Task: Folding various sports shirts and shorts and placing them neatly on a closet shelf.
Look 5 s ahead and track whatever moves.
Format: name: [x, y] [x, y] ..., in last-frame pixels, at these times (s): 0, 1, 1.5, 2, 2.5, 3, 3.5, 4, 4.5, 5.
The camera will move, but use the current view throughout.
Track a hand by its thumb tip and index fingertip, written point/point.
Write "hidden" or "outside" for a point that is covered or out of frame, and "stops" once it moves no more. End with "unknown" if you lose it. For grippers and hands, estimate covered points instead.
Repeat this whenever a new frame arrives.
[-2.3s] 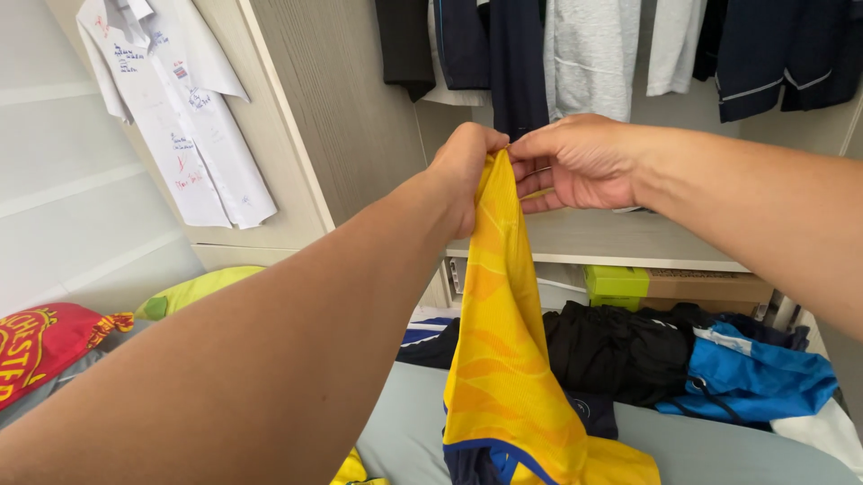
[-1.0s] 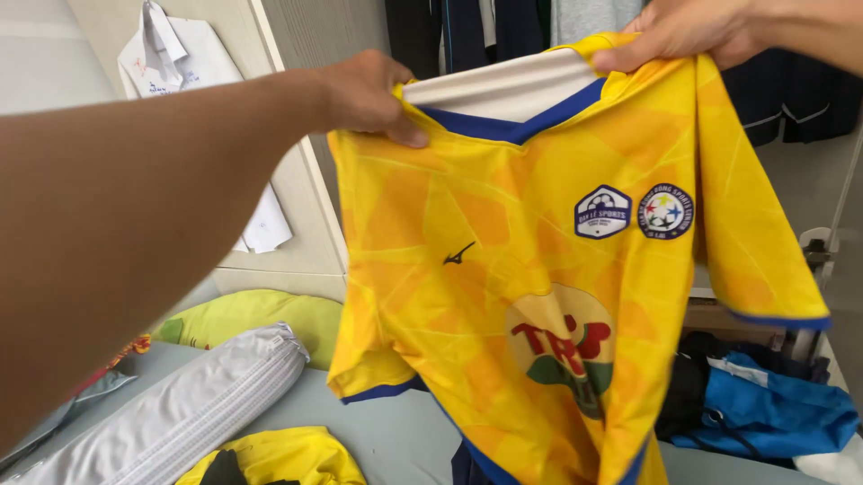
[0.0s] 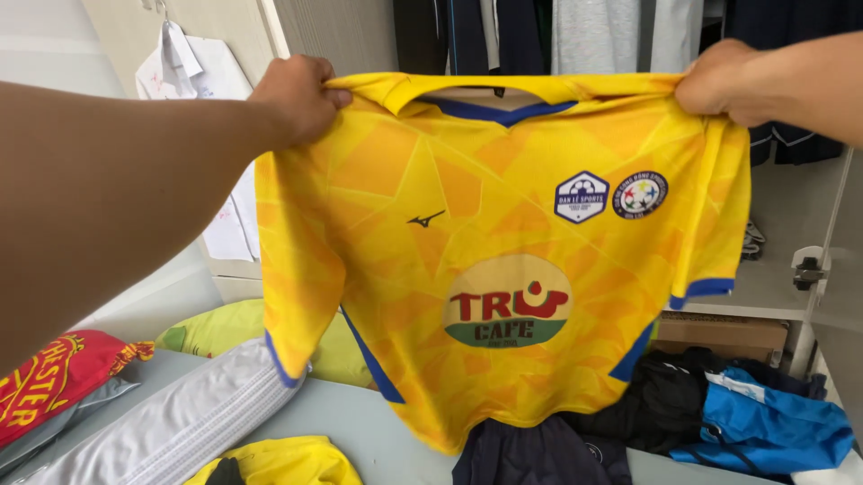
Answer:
yellow jersey with blue trim: [502, 256] [514, 240] [514, 277] [518, 340] [518, 355] [514, 371] [520, 390] [513, 389] [523, 388] [510, 341]
left hand: [346, 95]/[332, 88] [323, 47]/[303, 38] [336, 120]/[320, 117] [334, 201]/[332, 195] [331, 186]/[358, 200] [351, 222]/[368, 225] [378, 238]/[386, 253] [421, 268]/[426, 271] [409, 226]/[415, 232] [382, 173]/[383, 191]
right hand: [683, 91]/[690, 89] [731, 68]/[730, 70] unknown

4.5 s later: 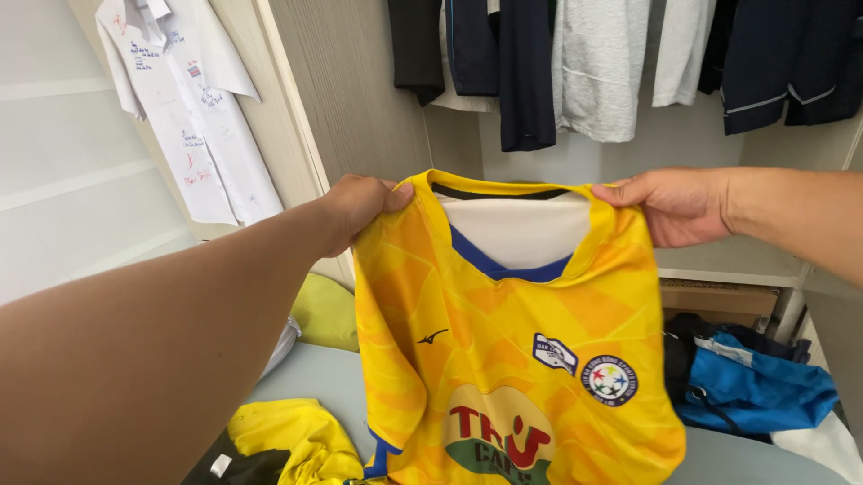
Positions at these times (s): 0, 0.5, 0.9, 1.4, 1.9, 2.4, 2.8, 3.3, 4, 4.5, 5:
yellow jersey with blue trim: [515, 344] [504, 301] [503, 243] [508, 257] [520, 270] [538, 293] [543, 320] [537, 326] [558, 350] [549, 320] [501, 307]
left hand: [410, 188]/[415, 196] [384, 136]/[385, 155] [370, 62]/[364, 76] [376, 88]/[373, 107] [420, 122]/[421, 130] [446, 162]/[447, 165] [442, 172]/[441, 181] [488, 180]/[491, 199] [516, 190]/[530, 206] [533, 184]/[536, 181] [483, 141]/[478, 148]
right hand: [588, 190]/[572, 217] [592, 164]/[579, 174] [604, 50]/[602, 66] [606, 75]/[598, 97] [618, 91]/[606, 127] [629, 117]/[604, 141] [625, 151]/[614, 162] [555, 171]/[552, 184] [529, 205]/[525, 214] [547, 173]/[526, 182] [582, 339]/[567, 326]

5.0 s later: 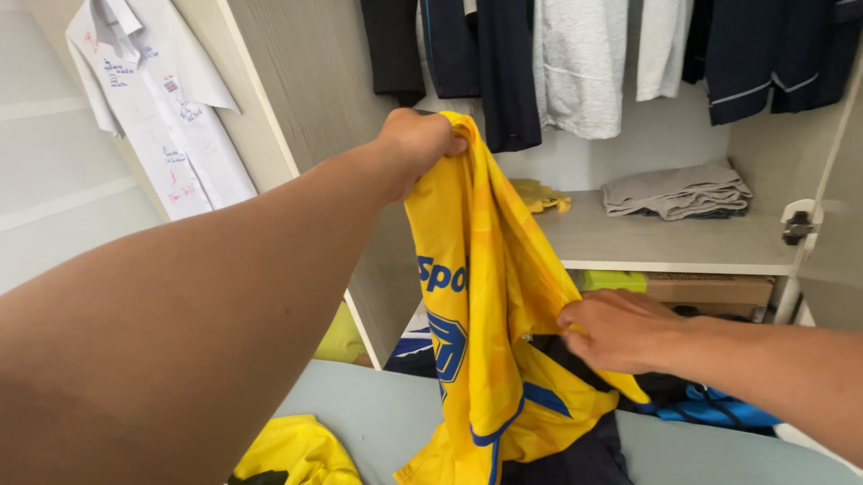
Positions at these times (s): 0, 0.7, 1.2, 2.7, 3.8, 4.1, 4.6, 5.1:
yellow jersey with blue trim: [492, 310] [463, 295] [444, 191] [459, 160] [522, 228] [506, 274] [504, 302] [553, 306]
left hand: [460, 138]/[456, 145] [368, 178]/[347, 164] [327, 34]/[310, 19] [378, 72]/[366, 56] [451, 30]/[501, 37] [422, 60]/[461, 71] [315, 149]/[368, 167] [423, 219]/[482, 237]
right hand: [578, 336]/[561, 323] [608, 237]/[626, 236] [625, 76]/[647, 66] [657, 99]/[652, 108] [607, 186]/[612, 178] [508, 214]/[491, 239] [515, 241]/[488, 265] [539, 173]/[494, 204]

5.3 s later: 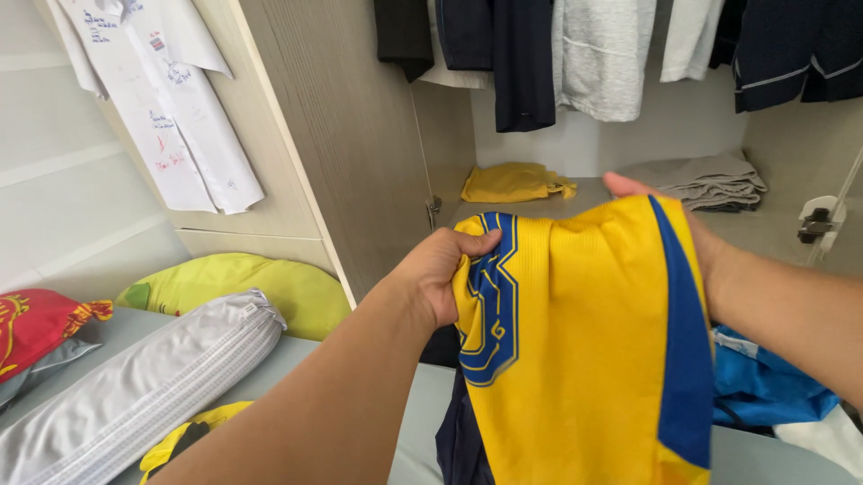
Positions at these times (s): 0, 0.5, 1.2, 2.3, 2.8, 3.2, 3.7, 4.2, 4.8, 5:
yellow jersey with blue trim: [587, 337] [533, 330] [540, 275] [521, 466] [509, 468] [500, 443] [492, 422] [498, 416] [501, 429] [499, 417]
left hand: [500, 230]/[520, 239] [482, 244]/[491, 252] [485, 222]/[479, 196] outside/[477, 472] outside/[489, 448] outside/[487, 450] outside/[486, 447] outside/[488, 444] unknown
right hand: [614, 179]/[568, 229] [585, 228]/[556, 233] [608, 180]/[577, 192] [611, 465]/[609, 452] outside/[533, 438] outside/[524, 434] outside/[528, 444] stops

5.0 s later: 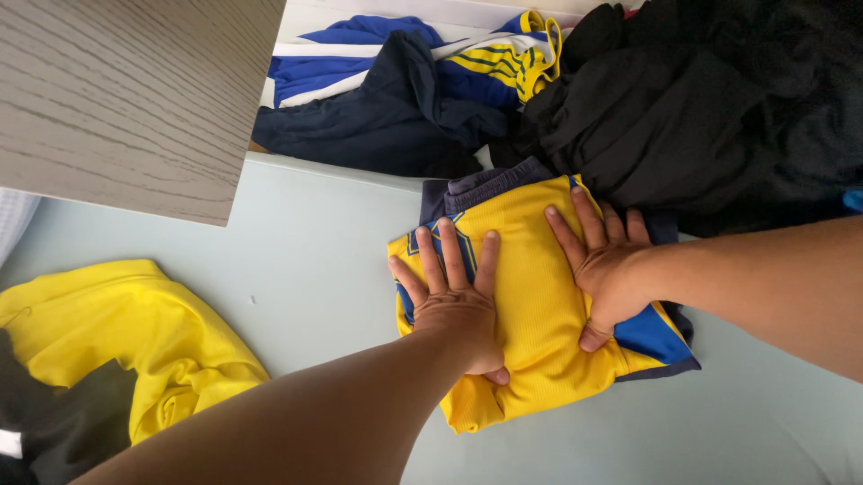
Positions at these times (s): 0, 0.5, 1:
yellow jersey with blue trim: [533, 303] [521, 320] [521, 320]
left hand: [505, 380]/[488, 232] [508, 300]/[471, 225] [372, 142]/[362, 129]

